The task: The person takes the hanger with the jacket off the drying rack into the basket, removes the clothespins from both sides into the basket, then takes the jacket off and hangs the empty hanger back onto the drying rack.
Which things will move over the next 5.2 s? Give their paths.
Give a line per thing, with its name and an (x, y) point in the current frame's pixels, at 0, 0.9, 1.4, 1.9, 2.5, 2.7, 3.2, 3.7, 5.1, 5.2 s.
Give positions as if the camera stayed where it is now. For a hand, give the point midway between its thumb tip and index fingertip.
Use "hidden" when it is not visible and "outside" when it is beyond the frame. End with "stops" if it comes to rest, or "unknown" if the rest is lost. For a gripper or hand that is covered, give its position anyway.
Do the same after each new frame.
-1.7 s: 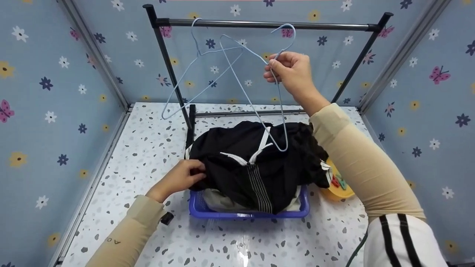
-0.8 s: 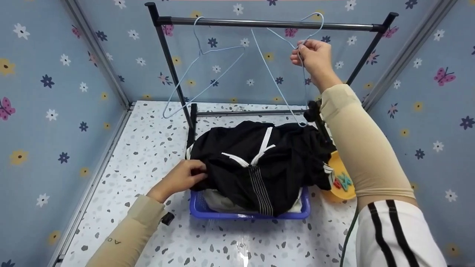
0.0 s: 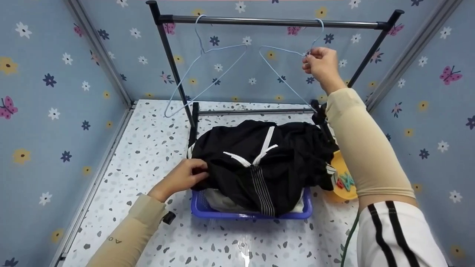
black jacket with white trim: (260, 165) (261, 165) (261, 165) (260, 165) (256, 155) (254, 151) (259, 161) (259, 163) stops
left hand: (203, 170) (209, 164) (207, 164) (213, 158) (208, 139) (211, 130) (232, 171) (236, 185) (250, 191) (249, 191)
right hand: (300, 53) (313, 80) (309, 109) (292, 151) (286, 135) (281, 128) (257, 179) (259, 196) (314, 125) (312, 125)

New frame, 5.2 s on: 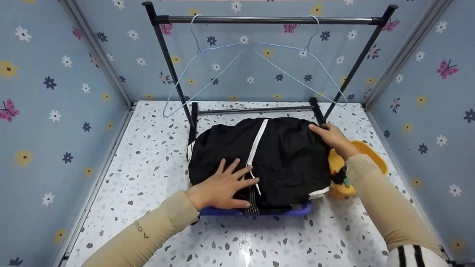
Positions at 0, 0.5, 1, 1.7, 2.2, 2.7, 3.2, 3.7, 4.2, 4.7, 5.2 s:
left hand: (249, 188) (243, 189) (243, 188) (242, 188) (226, 182) (239, 175) stops
right hand: (310, 122) (304, 126) (298, 107) (270, 120) (245, 181) (248, 203) (279, 138) (286, 133) (283, 131) (281, 115) (275, 125)

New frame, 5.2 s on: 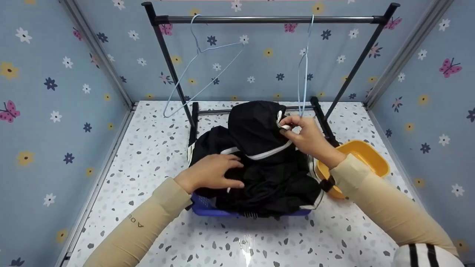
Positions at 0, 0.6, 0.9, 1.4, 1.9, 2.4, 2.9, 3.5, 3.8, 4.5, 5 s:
black jacket with white trim: (255, 163) (250, 169) (250, 170) (250, 170) (250, 170) (249, 170) (248, 169) (249, 169) (255, 174) stops
left hand: (238, 170) (239, 133) (243, 158) (240, 176) (226, 150) (199, 137) (196, 133) (225, 132) (245, 160) (243, 182) (247, 181)
right hand: (275, 125) (259, 167) (252, 187) (246, 187) (245, 181) (245, 186) (245, 187) (245, 187) (250, 187) (252, 176) (254, 184)

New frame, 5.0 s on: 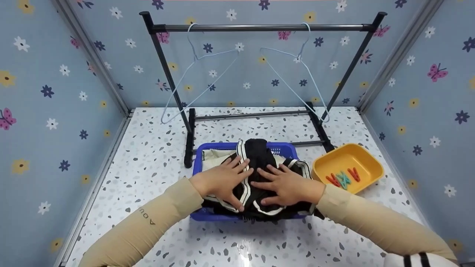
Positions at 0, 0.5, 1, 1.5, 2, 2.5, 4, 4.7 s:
right hand: (252, 188) (283, 158) (281, 140) (258, 149) (254, 184) (253, 187) (261, 154) unknown

